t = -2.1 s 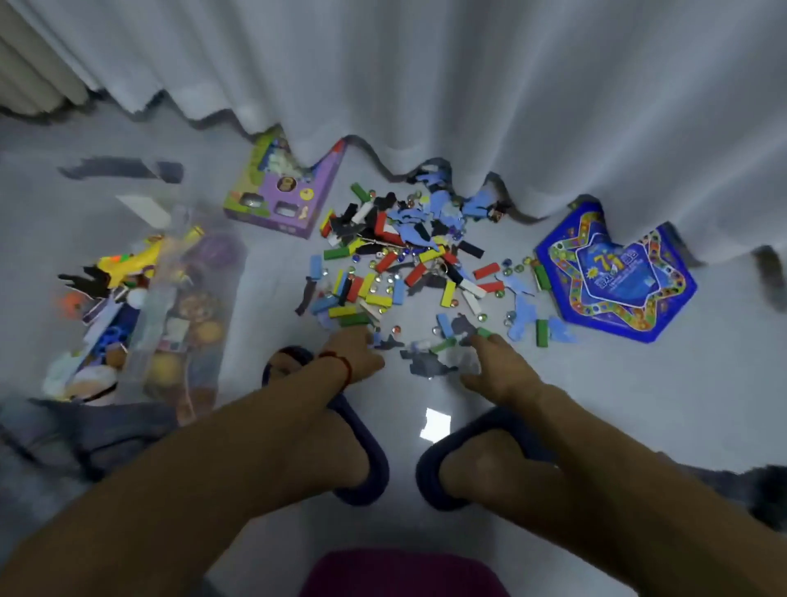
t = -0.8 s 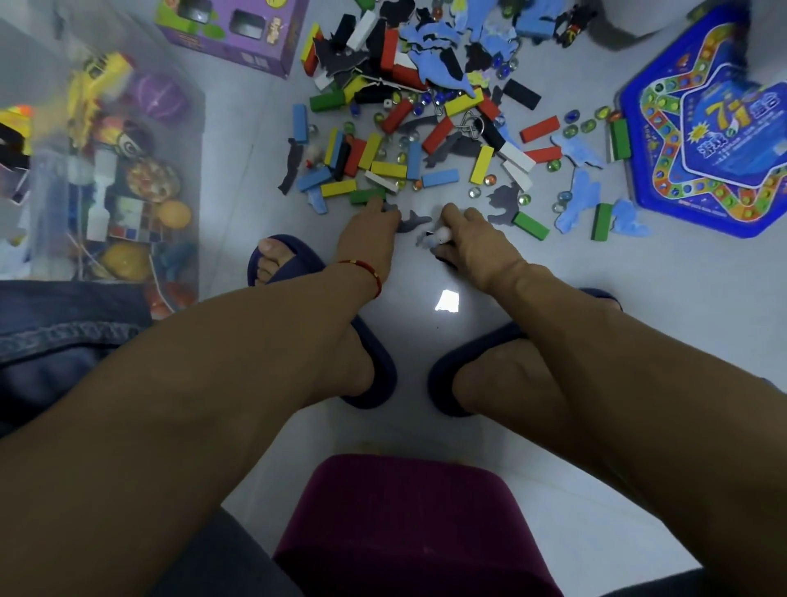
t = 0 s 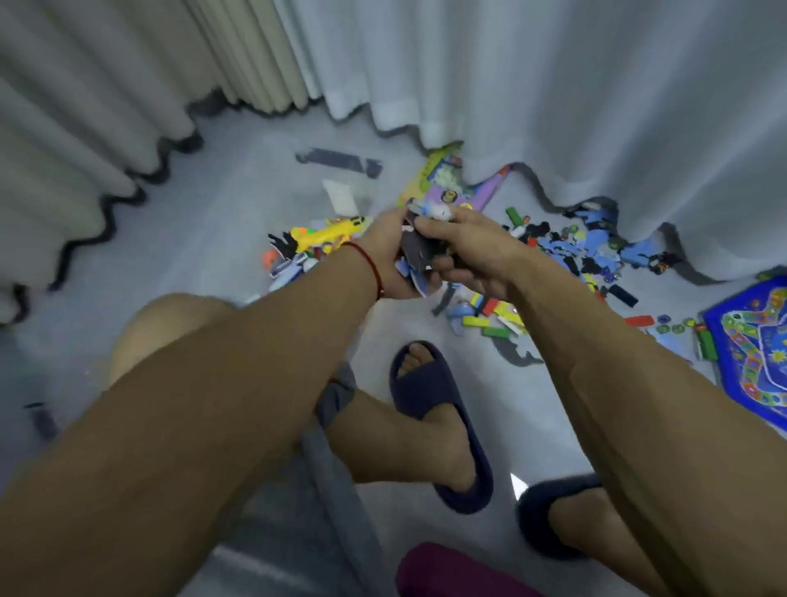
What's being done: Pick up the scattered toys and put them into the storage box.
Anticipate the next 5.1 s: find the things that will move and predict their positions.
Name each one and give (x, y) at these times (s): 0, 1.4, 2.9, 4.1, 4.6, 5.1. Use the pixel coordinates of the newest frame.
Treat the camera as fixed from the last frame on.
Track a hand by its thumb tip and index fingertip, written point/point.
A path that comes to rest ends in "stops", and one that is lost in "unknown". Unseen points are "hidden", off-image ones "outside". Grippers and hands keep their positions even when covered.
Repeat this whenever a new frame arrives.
green block: (628, 387) (628, 387) (628, 387) (561, 401) (541, 395) (518, 386)
green block: hidden (697, 399) (662, 342) stops
light blue animal cutout: (679, 373) (679, 373) (679, 373) (679, 373) (653, 363) (598, 335)
left hand: (431, 221)/(443, 230) (555, 366)/(548, 353) (590, 365)/(593, 366) (573, 379)/(586, 388) (552, 371)/(566, 380) (524, 360)/(541, 367)
right hand: (418, 226)/(418, 229) (664, 401)/(708, 405) (590, 387)/(579, 378) (552, 403)/(552, 380) (646, 365)/(680, 370) (595, 364)/(620, 368)

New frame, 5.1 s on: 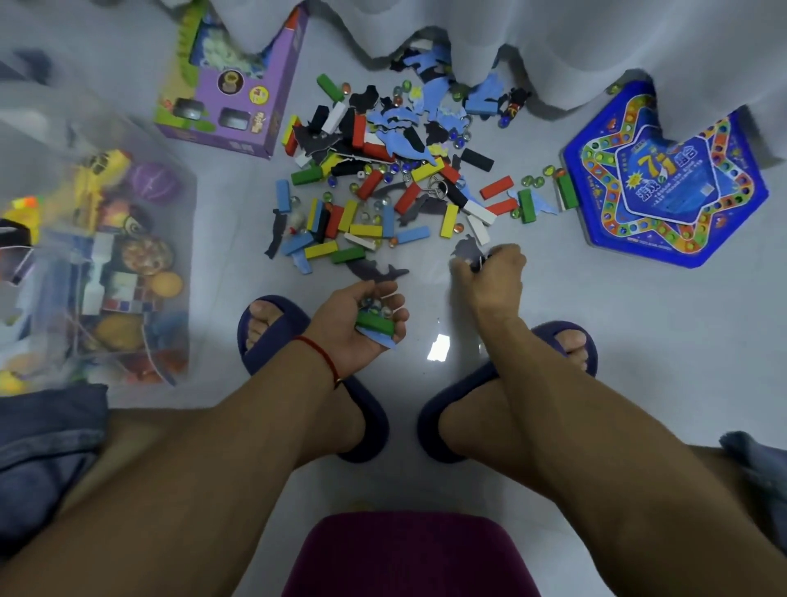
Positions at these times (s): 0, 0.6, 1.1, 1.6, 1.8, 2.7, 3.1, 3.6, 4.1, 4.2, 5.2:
green block: (375, 324) (52, 241) hidden hidden hidden hidden hidden hidden hidden hidden hidden
green block: (526, 206) (526, 206) (526, 206) (526, 206) (526, 206) (528, 195) (534, 213) (531, 215) (527, 210) (530, 196) (418, 293)
green block: (567, 191) (567, 191) (567, 191) (567, 191) (567, 191) hidden hidden hidden (541, 214) (547, 206) (405, 270)
light blue animal cutout: (446, 232) (266, 228) hidden hidden hidden hidden hidden hidden hidden hidden hidden
small gray animal cutout: (467, 252) (304, 291) hidden hidden hidden hidden hidden hidden hidden hidden hidden
white block: (478, 229) (478, 229) (478, 229) (478, 229) (478, 229) (478, 229) (478, 229) (478, 229) (478, 229) (478, 229) (430, 285)
left hand: (378, 287)/(395, 292) (54, 179)/(56, 179) outside outside outside (415, 211)/(425, 205) (432, 228)/(442, 220) (450, 236)/(459, 229) (440, 243)/(449, 237) (446, 229)/(451, 228) (405, 238)/(438, 247)
right hand: (463, 257)/(490, 252) (289, 245)/(265, 213) outside (363, 129)/(374, 150) (606, 88)/(605, 108) (527, 195)/(551, 177) (540, 214)/(551, 194) (530, 225)/(557, 197) (530, 218)/(542, 193) (527, 208)/(538, 186) (425, 258)/(427, 249)

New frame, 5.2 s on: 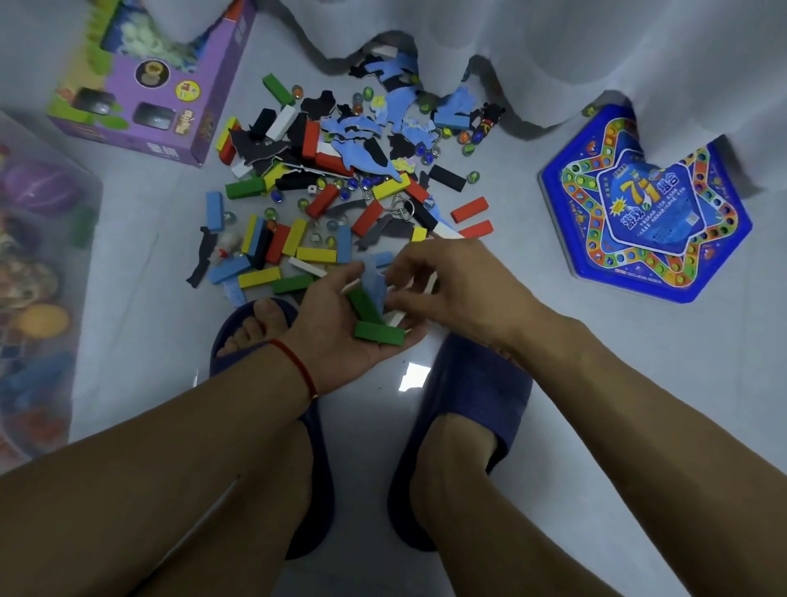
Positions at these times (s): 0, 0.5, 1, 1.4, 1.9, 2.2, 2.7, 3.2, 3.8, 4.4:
green block: (379, 332) (338, 329) (347, 318) (339, 331) outside hidden hidden hidden hidden hidden
green block: (363, 304) (321, 302) (329, 293) (321, 303) outside hidden hidden hidden hidden hidden
white block: (395, 320) (358, 311) (365, 302) (361, 313) outside hidden hidden hidden hidden hidden
white block: (448, 233) (446, 232) (453, 231) (470, 255) outside hidden hidden hidden hidden hidden
left hand: (363, 265)/(403, 276) (315, 263)/(359, 275) (324, 251)/(366, 265) (315, 258)/(359, 275) unknown
right hand: (386, 291)/(389, 280) (445, 241)/(452, 224) (452, 240)/(459, 222) (456, 267)/(465, 260) outside outside (375, 353)/(380, 329) (277, 311)/(277, 290) (299, 272)/(279, 219) (313, 245)/(288, 196)

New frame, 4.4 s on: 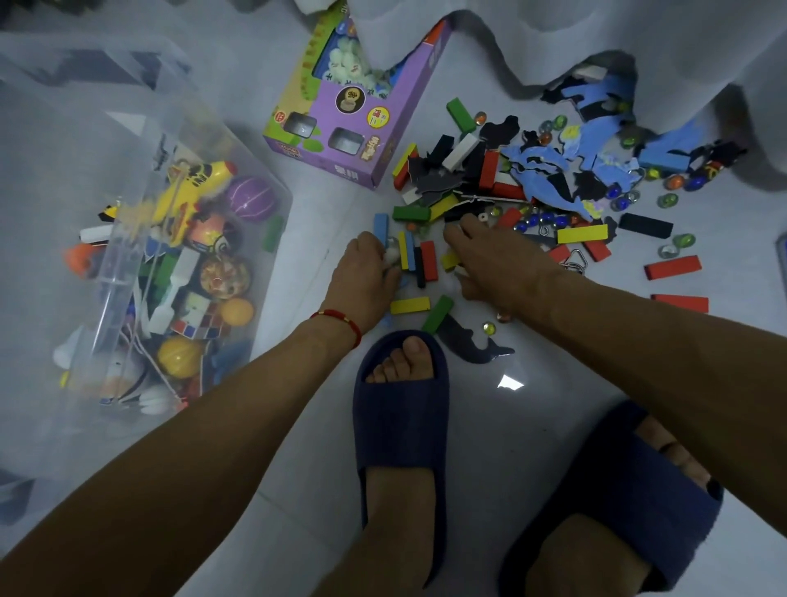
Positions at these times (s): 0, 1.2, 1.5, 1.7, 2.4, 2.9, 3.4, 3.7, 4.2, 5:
dark whale cutout: (467, 343) (467, 343) (467, 343) (467, 343) (467, 343) (462, 324) (476, 317) (482, 302) (471, 330) (467, 351)
yellow block: (573, 319) (573, 319) (573, 319) (573, 319) (573, 319) (573, 319) (573, 319) (573, 319) (573, 319) (590, 321)
light blue block: (540, 317) (540, 317) (540, 317) (540, 317) (540, 317) (540, 317) (540, 317) (540, 317) (540, 317) (577, 308)
green block: (437, 314) (437, 314) (437, 314) (437, 314) (437, 314) (444, 305) (416, 266) (444, 288) (472, 290) (470, 309)
yellow block: (409, 304) (409, 304) (409, 304) (409, 304) (409, 304) (425, 305) (443, 306) (455, 306) (485, 316) (479, 336)
left hand: (393, 263)/(378, 258) outside outside/(4, 162) outside/(17, 173) (432, 325)/(419, 293) (437, 311)/(428, 288) (421, 278)/(412, 253) (445, 272)/(475, 276) (469, 275)/(503, 295) (468, 294)/(501, 317)

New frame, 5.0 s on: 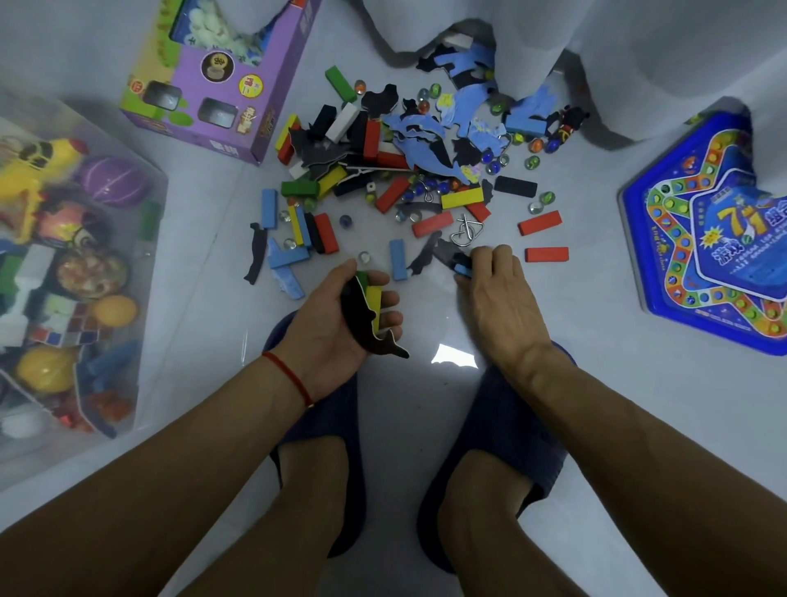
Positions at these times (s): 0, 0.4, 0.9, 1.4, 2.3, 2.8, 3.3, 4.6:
dark whale cutout: (364, 320) (339, 293) outside hidden hidden hidden hidden hidden
red block: (540, 223) (540, 223) hidden hidden (534, 241) (494, 249) (486, 293) hidden
red block: (546, 255) (546, 255) hidden hidden (551, 258) (469, 316) (479, 334) hidden
yellow block: (466, 277) (469, 276) outside hidden hidden hidden hidden hidden
light blue block: (462, 268) (466, 230) outside hidden hidden hidden hidden hidden
green block: (362, 279) (330, 250) hidden hidden hidden hidden hidden hidden
yellow block: (373, 304) (354, 276) hidden hidden hidden hidden hidden hidden
light blue block: (397, 259) (397, 259) (397, 259) (397, 259) (397, 259) (397, 259) (397, 259) (405, 295)
dark gray animal cutouts: (434, 252) (434, 252) (434, 252) (434, 252) (434, 252) (434, 252) (434, 252) (466, 291)
left hand: (357, 264)/(390, 283) (321, 230)/(365, 239) outside outside (440, 280)/(449, 268) (415, 262)/(424, 263) (415, 287)/(423, 286) (407, 288)/(412, 288)
right hand: (465, 274)/(474, 261) (469, 235)/(450, 235) outside outside (523, 263)/(538, 233) (463, 284)/(499, 234) (479, 300)/(490, 280) (448, 304)/(464, 273)

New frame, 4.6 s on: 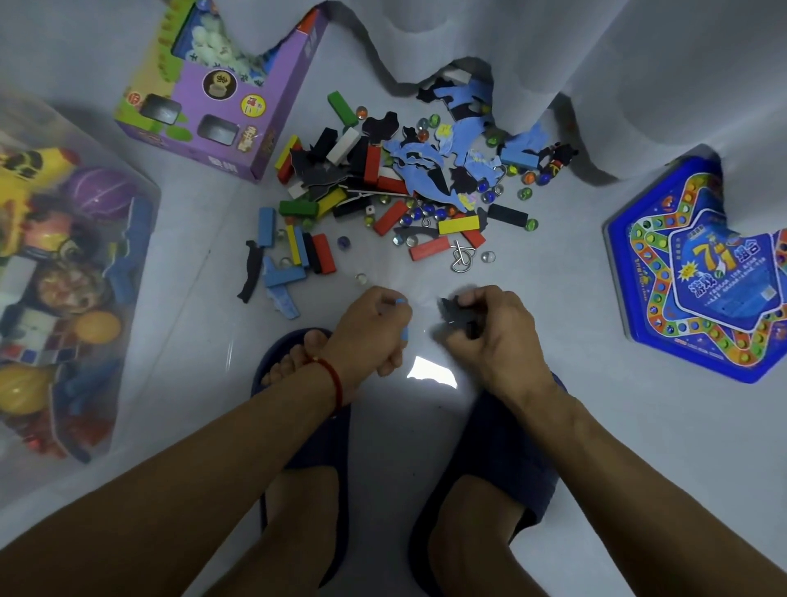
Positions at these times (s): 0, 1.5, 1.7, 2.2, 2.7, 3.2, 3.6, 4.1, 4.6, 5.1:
black block: (507, 215) (500, 212) (501, 214) (494, 247) hidden hidden hidden hidden hidden hidden
light blue block: (402, 318) (396, 334) (397, 336) hidden hidden hidden hidden hidden hidden hidden
dark gray animal cutouts: (461, 315) (378, 343) (379, 346) (352, 327) hidden hidden hidden hidden hidden hidden
slender black animal cutout: (251, 271) (251, 271) (251, 271) (251, 271) (251, 271) (251, 271) (253, 257) (266, 256) (266, 268) (273, 255)
left hand: (405, 312)/(410, 311) (391, 285)/(400, 319) (392, 286)/(402, 319) (348, 276)/(369, 296) unknown
right hand: (444, 328)/(460, 298) (522, 212)/(521, 208) (519, 221)/(516, 210) (505, 257)/(492, 254) unknown

